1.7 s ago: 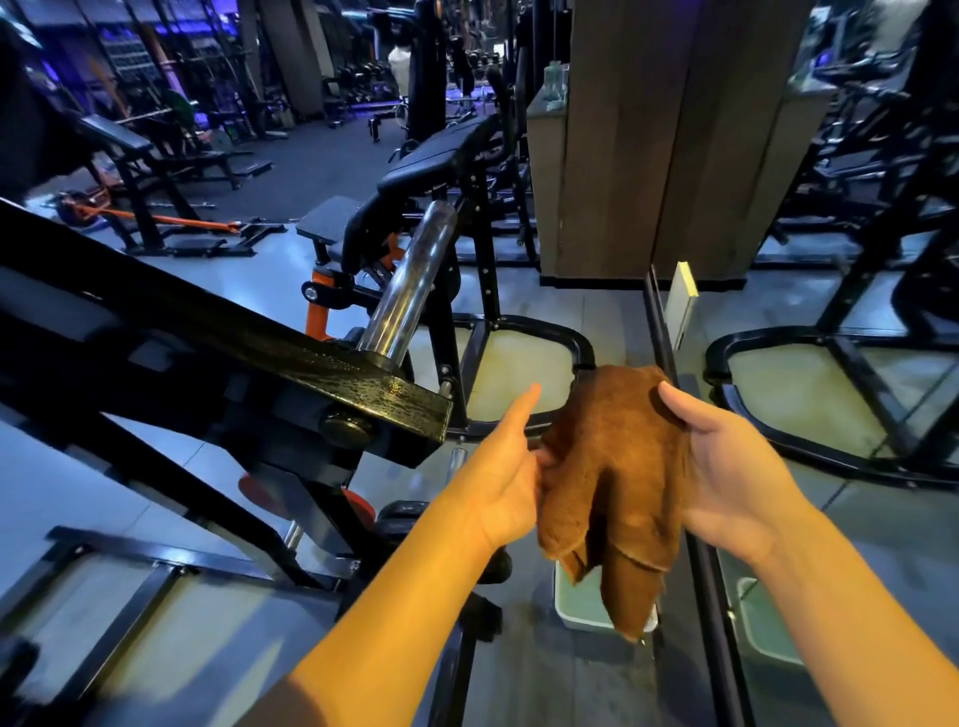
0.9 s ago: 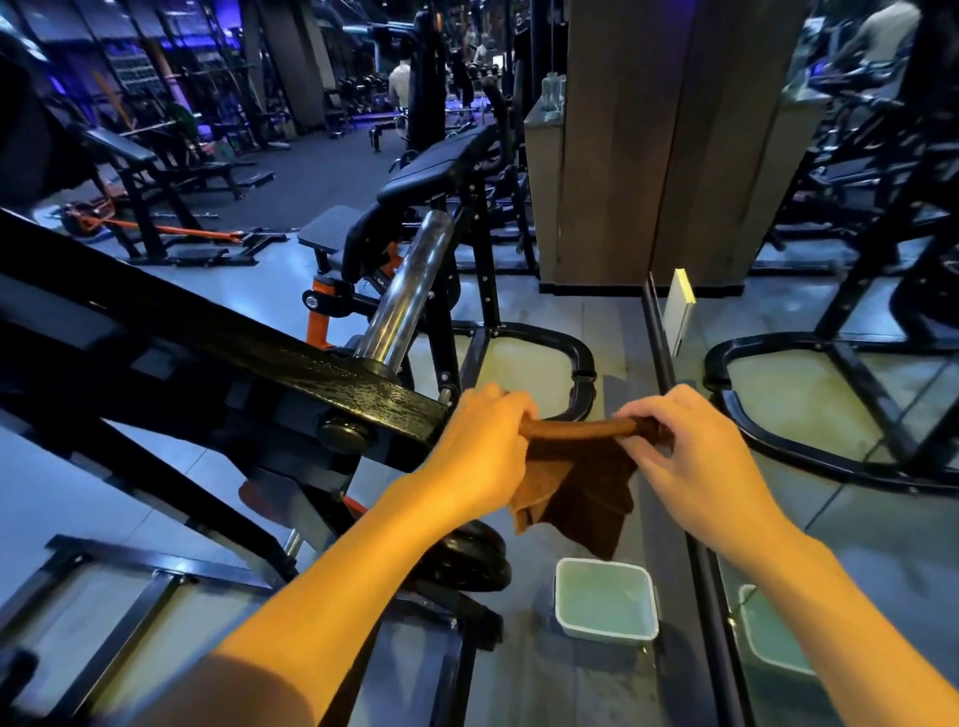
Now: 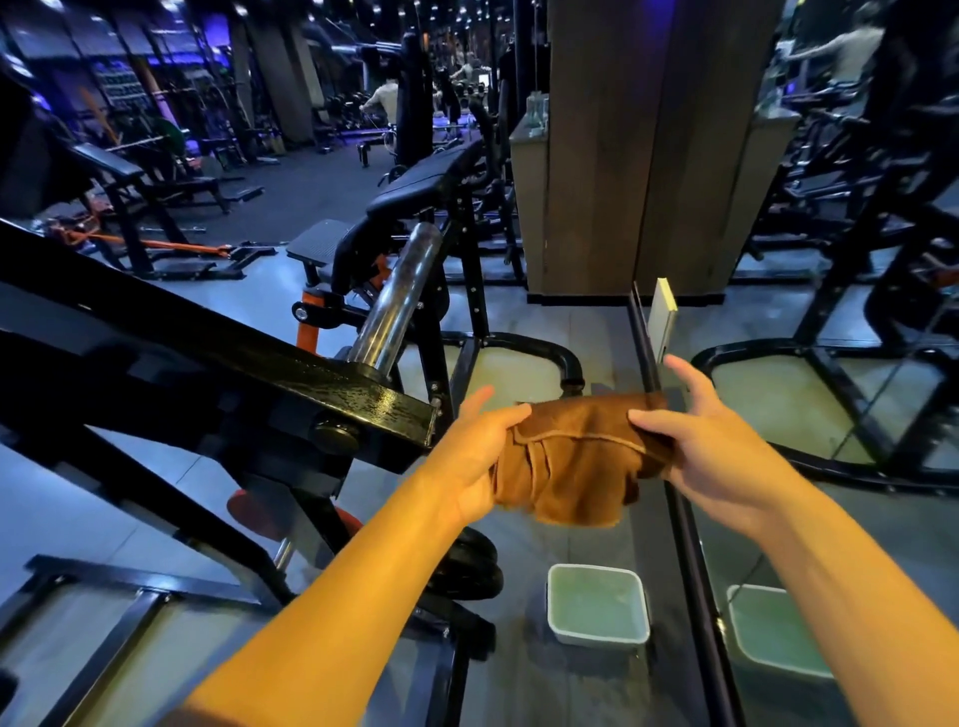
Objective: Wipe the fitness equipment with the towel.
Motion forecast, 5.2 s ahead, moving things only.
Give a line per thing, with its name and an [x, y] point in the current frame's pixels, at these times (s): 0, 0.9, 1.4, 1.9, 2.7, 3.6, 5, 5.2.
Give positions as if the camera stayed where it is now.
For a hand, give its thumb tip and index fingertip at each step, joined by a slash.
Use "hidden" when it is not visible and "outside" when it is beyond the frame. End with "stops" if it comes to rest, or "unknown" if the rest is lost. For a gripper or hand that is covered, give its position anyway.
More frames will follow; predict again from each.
brown towel: [578, 457] [623, 390] [625, 407] [599, 501] [539, 447] [494, 437] [369, 403] [282, 376]
left hand: [530, 411]/[502, 388] [545, 360]/[571, 337] [549, 359]/[572, 345] [559, 438]/[570, 406] [518, 390]/[543, 408] [466, 366]/[482, 379] [236, 294]/[204, 353] [236, 292]/[205, 346]
right hand: [627, 413]/[658, 355] [700, 366]/[697, 323] [728, 351]/[649, 369] [591, 457]/[571, 459] [553, 412]/[537, 397] [503, 418]/[506, 365] [365, 425]/[381, 380] [271, 399]/[299, 347]

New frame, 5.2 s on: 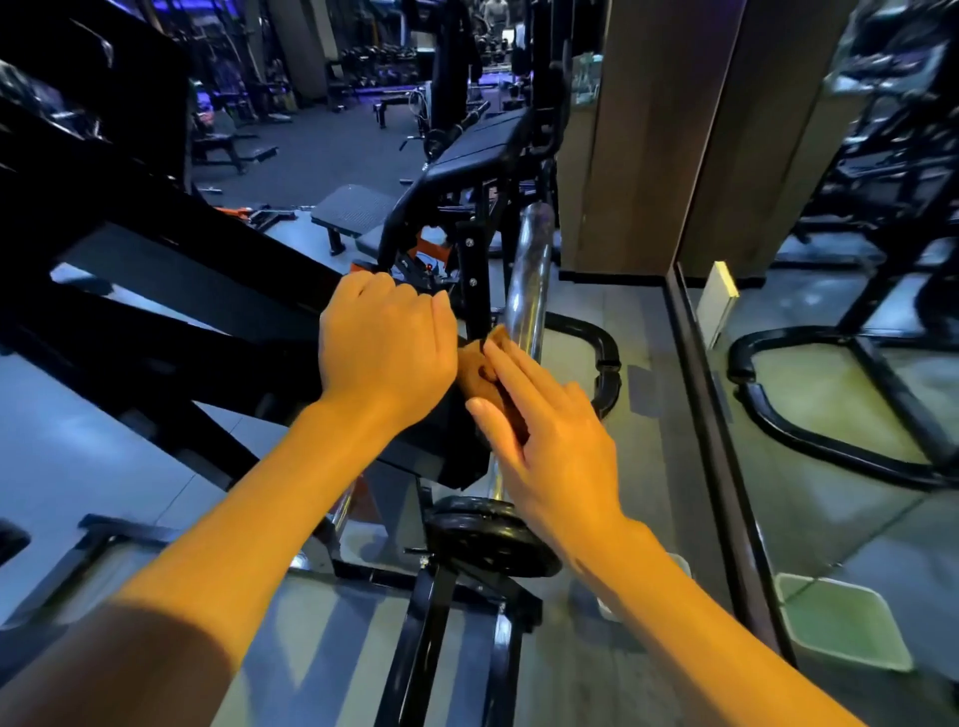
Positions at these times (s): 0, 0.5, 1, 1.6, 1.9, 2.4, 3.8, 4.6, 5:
brown towel: [482, 375] [465, 360] [358, 317] [330, 301] [362, 317] [273, 271] [318, 289] [171, 226] [1, 168]
left hand: [434, 283]/[415, 343] [426, 285]/[398, 349] [125, 203]/[148, 184] [177, 137]/[175, 180] [172, 139]/[178, 182] [172, 136]/[172, 156] [156, 137]/[165, 154] outside outside
right hand: [480, 401]/[492, 343] [462, 387]/[473, 331] [359, 337]/[379, 282] [335, 323]/[341, 267] [376, 346]/[378, 282] [271, 302]/[276, 232] [317, 310]/[334, 249] [163, 250]/[180, 174] [13, 199]/[22, 108]

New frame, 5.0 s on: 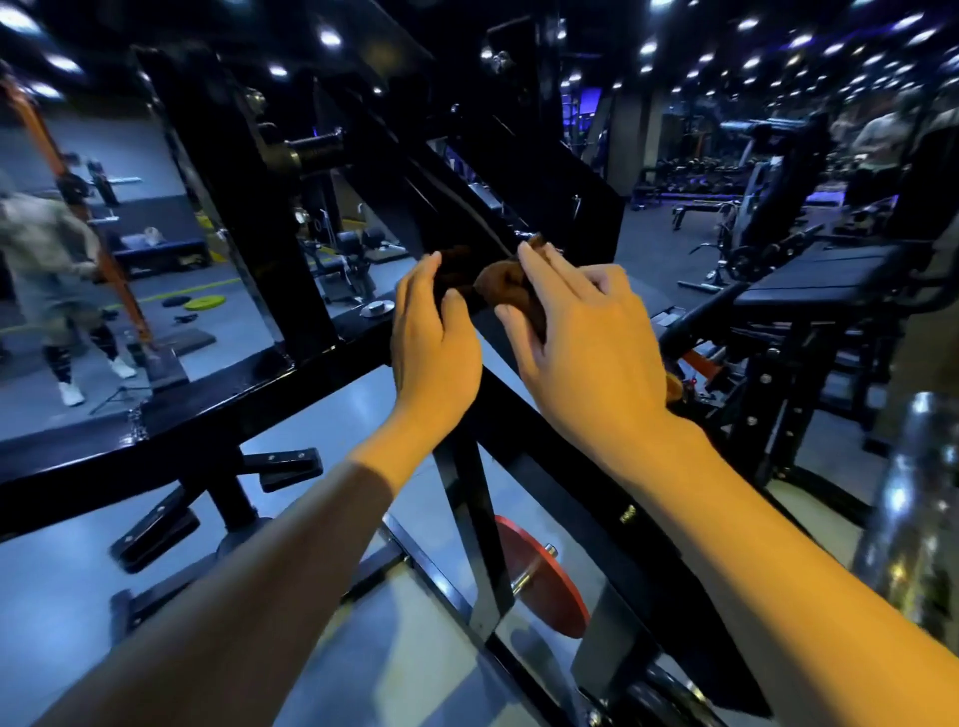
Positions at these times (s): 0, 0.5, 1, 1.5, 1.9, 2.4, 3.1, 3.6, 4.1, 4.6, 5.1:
brown towel: [509, 288] [427, 210] [408, 179] [403, 175] [412, 181] [371, 143] [363, 135] [357, 141] [373, 144] [375, 130] [336, 63]
left hand: [448, 286]/[434, 245] [324, 213]/[301, 151] [304, 209]/[307, 196] [300, 206]/[306, 221] [303, 210]/[311, 229] stops
right hand: [509, 311]/[538, 250] [426, 225]/[455, 164] [405, 189]/[426, 136] [398, 185]/[417, 130] [411, 195]/[430, 145] [377, 150]/[399, 107] [366, 134]/[393, 127] [365, 141]/[385, 105] [377, 146]/[397, 150] [377, 130]/[398, 111] [333, 69]/[361, 58]

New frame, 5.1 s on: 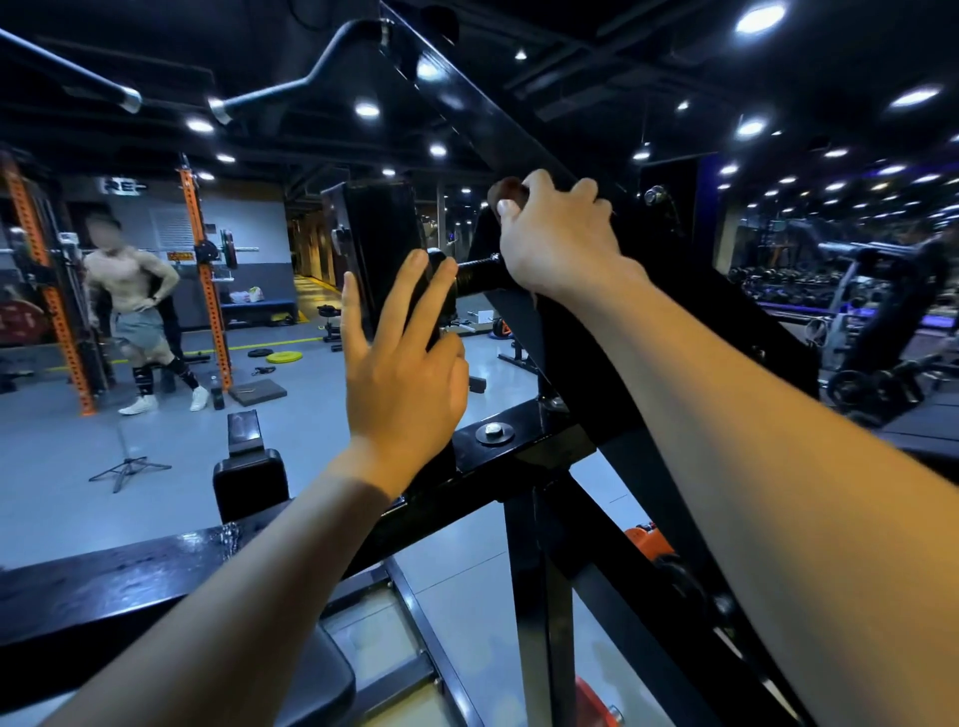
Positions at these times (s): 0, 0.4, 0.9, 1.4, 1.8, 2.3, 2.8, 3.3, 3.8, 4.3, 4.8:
brown towel: [506, 195] [627, 324] [684, 372] [618, 316] [586, 288] [499, 206] [490, 184] [499, 186] [571, 259] [546, 221] [581, 250]
right hand: [505, 202]/[528, 191] [634, 326]/[628, 292] [673, 366]/[694, 370] [621, 362]/[625, 270] [624, 335]/[599, 240] [485, 235]/[500, 189] [492, 218]/[502, 163] [496, 225]/[514, 169] [567, 303]/[584, 235] [539, 248]/[557, 202] [575, 268]/[600, 233]

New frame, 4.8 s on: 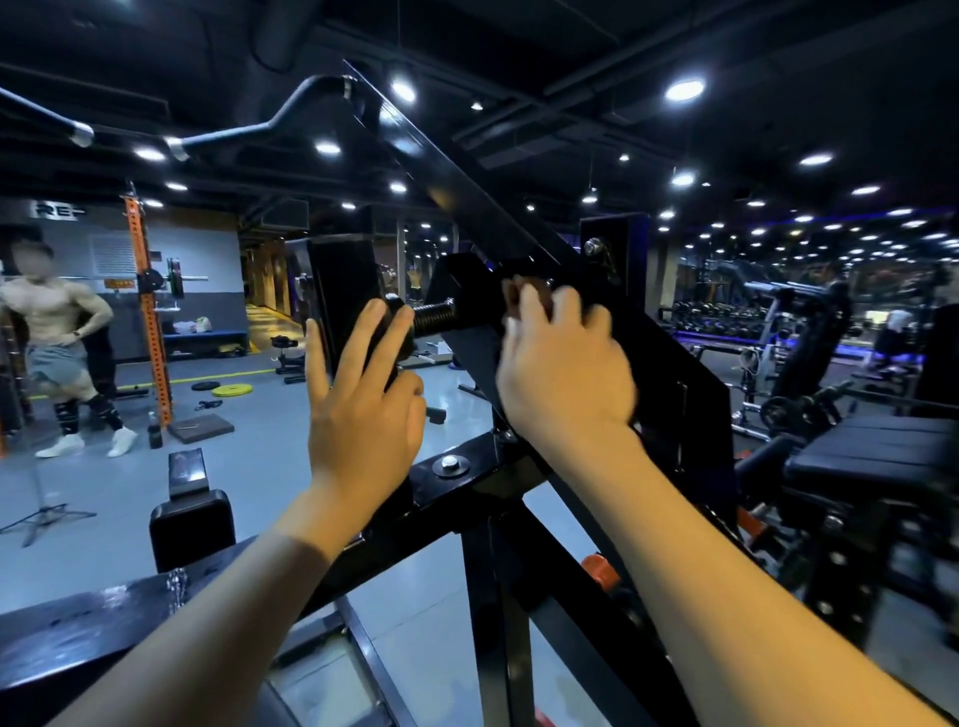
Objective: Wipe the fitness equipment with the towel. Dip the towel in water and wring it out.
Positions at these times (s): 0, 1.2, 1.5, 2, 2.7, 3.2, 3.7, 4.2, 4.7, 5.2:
brown towel: [524, 297] outside [898, 699] outside hidden outside outside outside outside outside
left hand: [409, 373]/[406, 388] [774, 692]/[684, 596] outside/[741, 671] outside unknown
right hand: [518, 313]/[541, 282] outside outside/[925, 674] outside unknown

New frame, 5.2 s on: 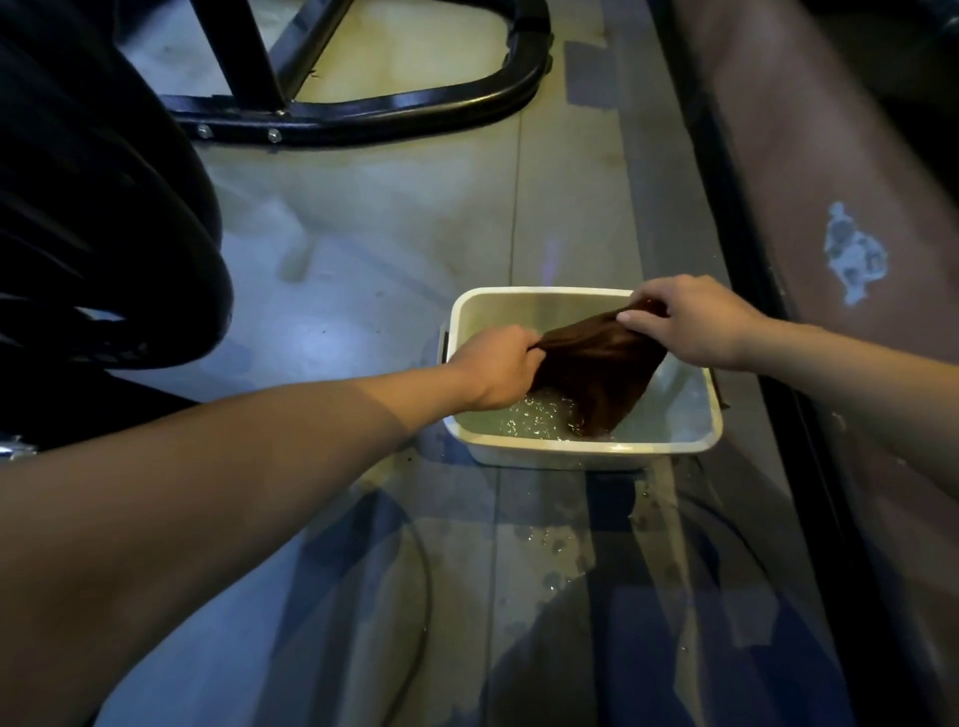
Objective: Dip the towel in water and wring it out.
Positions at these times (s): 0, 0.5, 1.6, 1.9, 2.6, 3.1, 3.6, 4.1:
brown towel: [599, 367] [568, 411] [579, 374] [571, 386] [531, 358] [552, 329] [562, 342] [573, 351]
left hand: [537, 349]/[534, 368] [509, 409]/[510, 412] [541, 380]/[535, 385] [527, 401]/[520, 404] [537, 306]/[537, 323] [527, 312]/[556, 294] [563, 392]/[549, 291] [540, 369]/[546, 348]
right hand: [617, 312]/[627, 323] [615, 424]/[619, 430] [614, 347]/[607, 350] [625, 399]/[608, 404] [536, 352]/[520, 351] [554, 404]/[568, 299] [564, 379]/[562, 339] [589, 367]/[606, 358]

